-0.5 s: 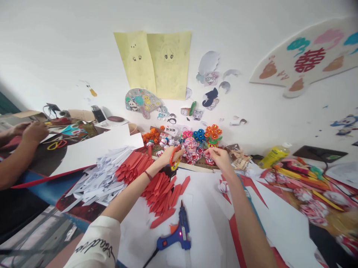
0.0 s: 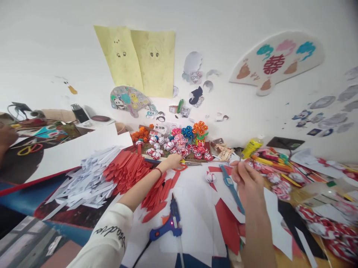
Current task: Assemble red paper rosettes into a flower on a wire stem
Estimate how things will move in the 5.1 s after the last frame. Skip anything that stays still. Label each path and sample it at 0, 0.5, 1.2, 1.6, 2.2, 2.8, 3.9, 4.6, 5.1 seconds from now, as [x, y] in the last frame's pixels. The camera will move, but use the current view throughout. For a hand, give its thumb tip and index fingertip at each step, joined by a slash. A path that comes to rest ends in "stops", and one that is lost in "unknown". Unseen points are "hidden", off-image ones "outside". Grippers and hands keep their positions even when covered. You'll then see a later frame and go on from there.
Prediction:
thin wire stem: [239, 160] [227, 171] [221, 181] [223, 184] [221, 187] [219, 186] [219, 183] [222, 187] [215, 184]
folded red paper strip: [175, 179] [175, 179] [171, 190] [167, 190] [165, 196] hidden hidden hidden hidden
left hand: [183, 165]/[182, 161] [183, 165]/[184, 160] [179, 177]/[177, 172] [174, 176]/[172, 171] [167, 185]/[166, 185] [161, 187]/[160, 189] [126, 160]/[123, 160] [148, 159]/[148, 163] [115, 154]/[114, 159]
right hand: [239, 162]/[231, 165] [226, 177]/[220, 180] [221, 187]/[215, 191] [223, 191]/[217, 195] [221, 193]/[215, 197] [219, 192]/[213, 196] [219, 191]/[215, 193] [220, 193]/[216, 194] [214, 190]/[211, 194]

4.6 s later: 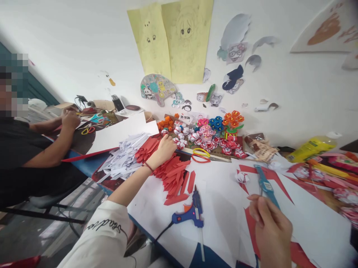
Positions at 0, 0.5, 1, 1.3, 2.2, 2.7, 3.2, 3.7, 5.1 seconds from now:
thin wire stem: [261, 191] [251, 187] [255, 188] [258, 190] [254, 190] [256, 190] [255, 190] [255, 189] [270, 199]
left hand: [173, 147]/[173, 151] [144, 140]/[143, 144] [174, 161]/[169, 159] [183, 167]/[177, 164] [166, 159]/[163, 160] [171, 173]/[171, 175] [153, 145]/[149, 146] [182, 179]/[176, 180] [169, 203]/[165, 198]
right hand: [258, 198]/[250, 198] [250, 193]/[244, 197] [251, 195]/[245, 196] [256, 197]/[248, 197] [252, 196]/[245, 198] [253, 197]/[247, 199] [251, 197]/[245, 199] [252, 196]/[245, 198] [263, 202]/[257, 205]

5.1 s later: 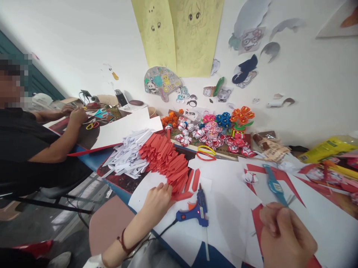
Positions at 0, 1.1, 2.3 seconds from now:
thin wire stem: [287, 204] [286, 205] [301, 211]
left hand: [173, 201]/[169, 196] [166, 152]/[162, 152] [199, 170]/[196, 164]
right hand: [278, 207]/[270, 209] [279, 208]/[269, 210] [290, 215]/[282, 227]

